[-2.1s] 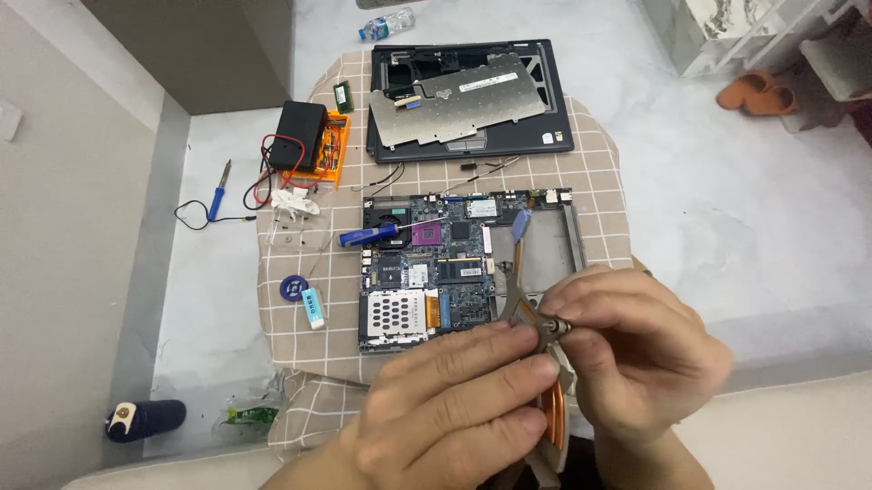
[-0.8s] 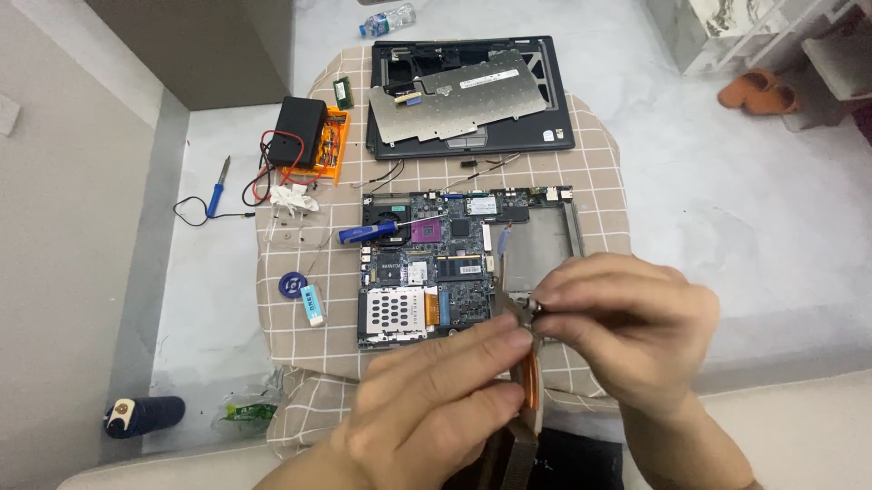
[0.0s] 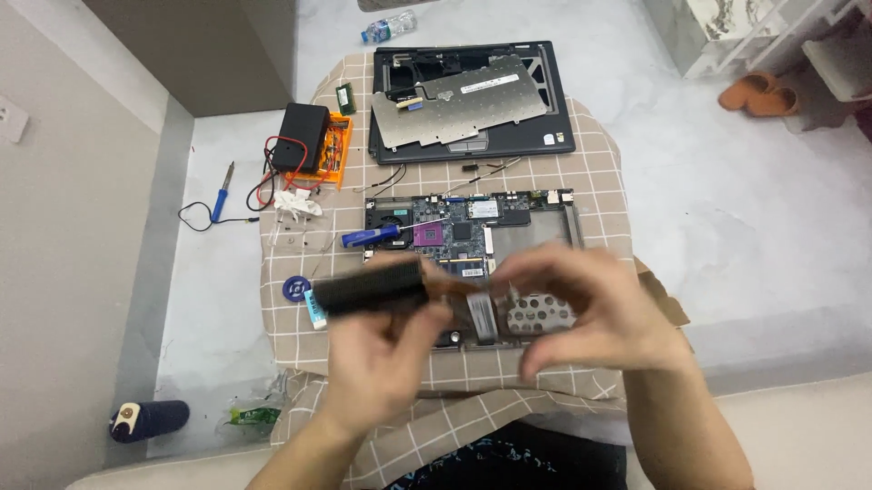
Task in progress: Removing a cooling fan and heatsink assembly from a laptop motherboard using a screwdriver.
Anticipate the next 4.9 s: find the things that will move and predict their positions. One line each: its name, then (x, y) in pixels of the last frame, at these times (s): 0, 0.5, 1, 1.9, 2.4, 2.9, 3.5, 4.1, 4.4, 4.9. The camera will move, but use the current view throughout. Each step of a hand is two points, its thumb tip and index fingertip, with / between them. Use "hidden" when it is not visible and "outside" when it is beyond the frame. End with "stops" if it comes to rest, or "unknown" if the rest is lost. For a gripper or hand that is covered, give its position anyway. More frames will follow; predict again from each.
copper heatsink with black fins: (443, 289) (439, 236) (420, 233) (456, 250) (460, 285) (449, 260) (448, 290) (472, 155) (493, 94) (505, 92)
left hand: (441, 319)/(434, 275) (462, 262)/(470, 257) (454, 256)/(458, 255) (455, 285)/(433, 314) (452, 316)/(452, 313) (420, 273)/(407, 243) (408, 284)/(412, 266) (417, 299)/(406, 267) (429, 302)/(420, 282) (434, 301)/(424, 280)
right hand: (525, 379)/(496, 282) (476, 283)/(471, 252) (468, 292)/(448, 253) (457, 306)/(471, 291) (469, 299)/(473, 318) (475, 295)/(462, 246) (497, 315)/(474, 277) (515, 167)/(506, 152) (509, 111)/(509, 102) (454, 213)/(455, 187)

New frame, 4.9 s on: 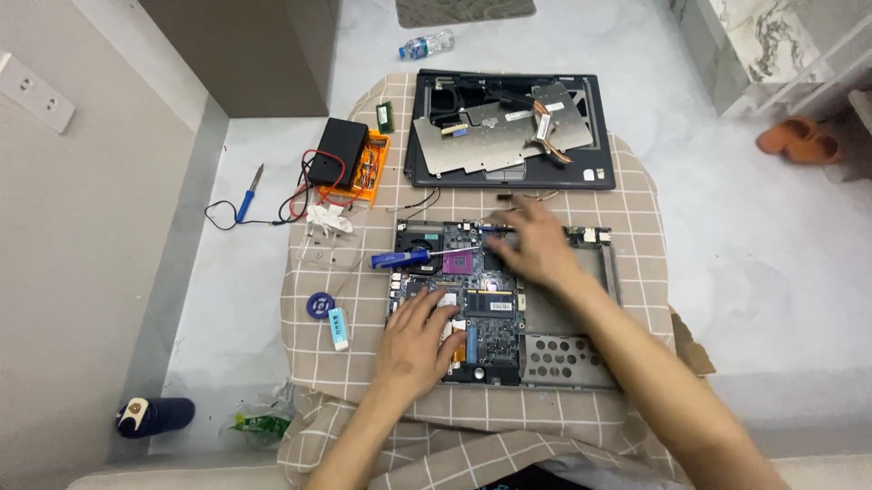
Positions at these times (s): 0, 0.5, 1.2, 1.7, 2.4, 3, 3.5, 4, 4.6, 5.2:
copper heatsink with black fins: (541, 120) (541, 120) (541, 120) (547, 126) (521, 127) (636, 110) (622, 102) (626, 162) stops
blue-handled screwdriver: (410, 257) (410, 257) (444, 265) (446, 278) stops
silver-backed laptop keyboard: (501, 133) (501, 133) (501, 133) (507, 139) (484, 135) (472, 136) stops
left hand: (464, 332)/(455, 308) (478, 331)/(469, 308) (446, 287)/(426, 248) (443, 290)/(435, 279) (430, 292)/(423, 276) (432, 293)/(426, 277) (436, 295)/(430, 280) stops
right hand: (488, 242)/(491, 215) (470, 257)/(470, 249) (490, 258)/(488, 254) (544, 163)/(564, 144) (513, 155)/(538, 162) (630, 123)/(622, 138) (624, 120)/(613, 134) (622, 195)/(639, 194) (621, 200)/(635, 197) (564, 172)/(591, 175)

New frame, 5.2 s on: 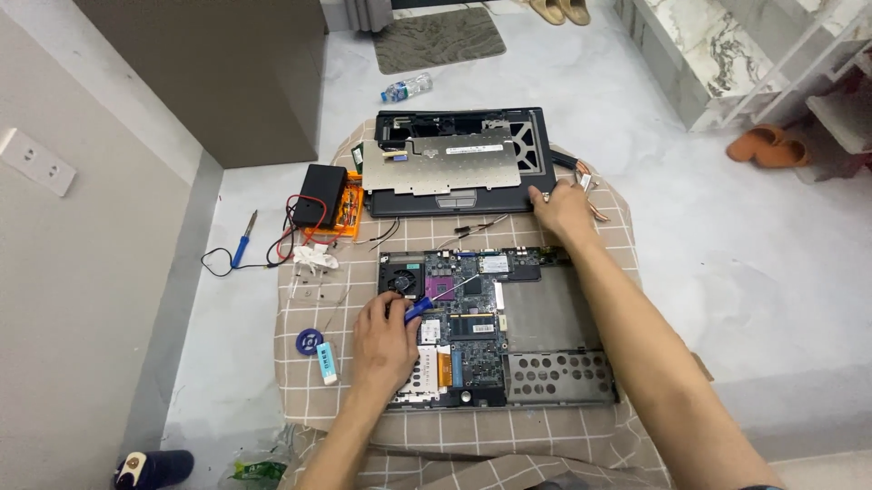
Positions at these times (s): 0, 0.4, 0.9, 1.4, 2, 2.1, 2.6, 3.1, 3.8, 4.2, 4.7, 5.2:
blue-handled screwdriver: (422, 306) (421, 306) (422, 303) (420, 303) (417, 309) (417, 309) (421, 322) (424, 323) (420, 294) (419, 296) (391, 259) (352, 218)
left hand: (419, 318)/(411, 308) (417, 318)/(409, 308) (418, 316)/(410, 306) (416, 316)/(408, 305) (413, 320)/(405, 311) (411, 323)/(403, 308) (414, 342)/(409, 321) (417, 346)/(410, 324) (413, 309)/(405, 291) (416, 308)/(406, 298) (389, 272)/(385, 266) (357, 231)/(347, 223)
right hand: (531, 191)/(558, 192) (531, 201)/(556, 185) (528, 198)/(553, 195) (563, 187)/(557, 193) (547, 174)/(566, 173) (528, 146)/(548, 152) (450, 109)/(451, 104) (445, 118)/(449, 118) (509, 215)/(516, 188) (507, 224)/(511, 207) stops

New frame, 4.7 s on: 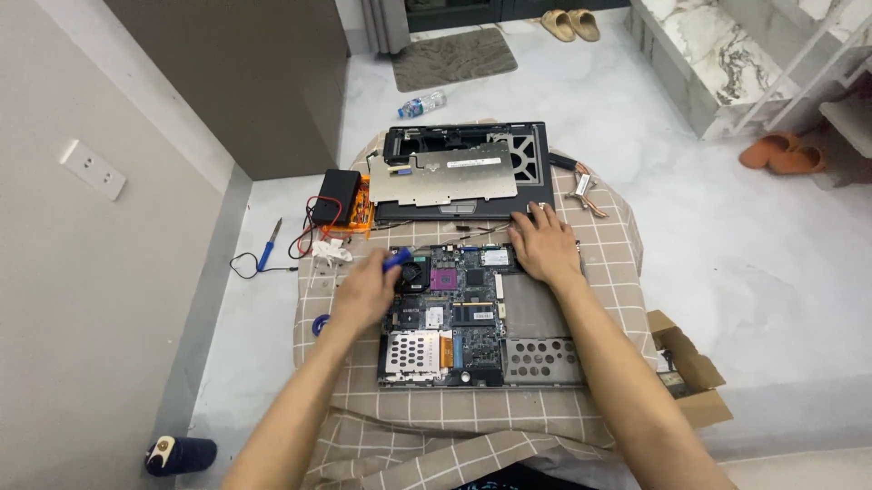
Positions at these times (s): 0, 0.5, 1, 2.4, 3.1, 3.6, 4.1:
blue-handled screwdriver: (401, 257) (367, 221) (402, 238) (380, 226) (397, 240) stops
left hand: (397, 269)/(395, 264) (370, 232)/(362, 225) (404, 248)/(395, 236) (387, 230)/(379, 227) (399, 252)/(391, 239) stops
right hand: (513, 231)/(514, 217) (512, 232)/(513, 217) (509, 230)/(512, 214) (445, 241)/(458, 235) (508, 245)/(517, 238) stops

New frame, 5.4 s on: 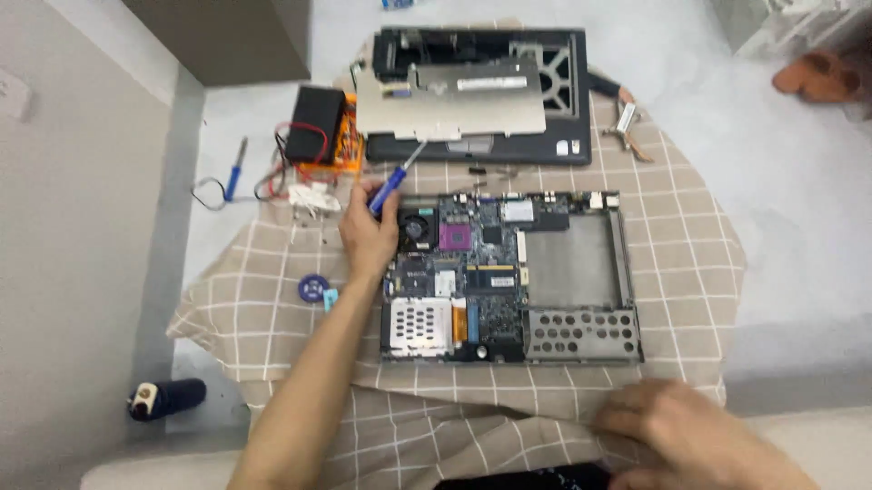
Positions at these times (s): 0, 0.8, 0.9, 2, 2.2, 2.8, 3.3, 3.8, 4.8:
blue-handled screwdriver: (392, 182) (382, 243) (376, 246) (312, 270) (298, 268) (371, 250) (369, 253) (367, 253) (361, 263)
laptop base with motherboard: (508, 275) (508, 275) (509, 271) (511, 257) (508, 255) stops
left hand: (393, 194)/(384, 187) (388, 252)/(371, 239) (381, 259)/(361, 244) (326, 268)/(263, 233) (316, 263)/(220, 242) (394, 258)/(370, 214) (391, 259)/(369, 220) (386, 258)/(366, 221) (379, 260)/(342, 233)
right hand: (614, 487)/(596, 433) (509, 369)/(507, 375) (464, 345)/(462, 332) (424, 351)/(424, 284) (420, 349)/(405, 279) (405, 335)/(412, 279) (408, 333)/(412, 279) (407, 333)/(411, 279) (401, 325)/(403, 275)

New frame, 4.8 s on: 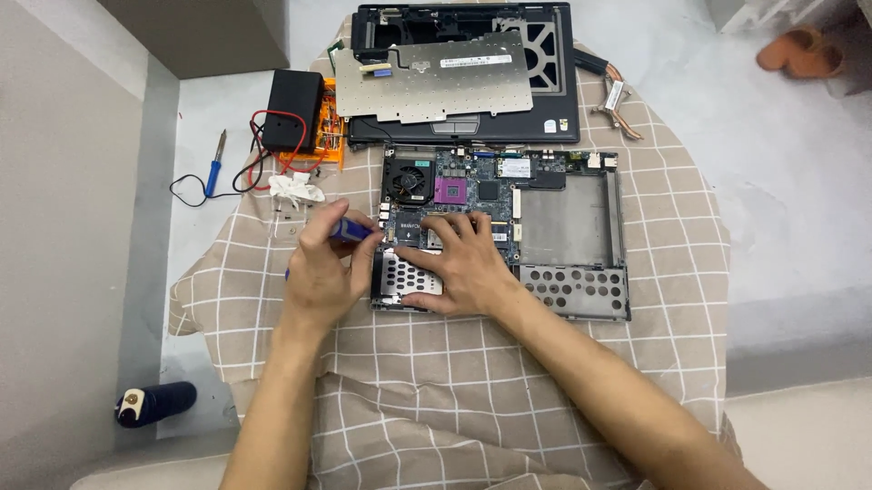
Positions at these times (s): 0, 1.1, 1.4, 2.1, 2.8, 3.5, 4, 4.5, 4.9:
blue-handled screwdriver: (358, 231) (365, 234) (380, 222) (387, 211) (386, 229) (387, 236) (385, 226) (389, 223) (381, 215)
left hand: (377, 230)/(339, 200) (387, 233)/(355, 203) (388, 230)/(383, 195) (401, 229)/(384, 188) (390, 225)/(379, 206) (395, 228)/(381, 215) (383, 237)/(396, 220) (390, 242)/(406, 220) (405, 227)/(381, 206)
right hand: (400, 300)/(400, 251) (400, 302)/(407, 255) (403, 298)/(410, 254) (401, 250)/(402, 210) (386, 252)/(383, 212) (384, 259)/(380, 215) (398, 238)/(382, 227) (388, 235)/(391, 240) (379, 243)/(377, 243)

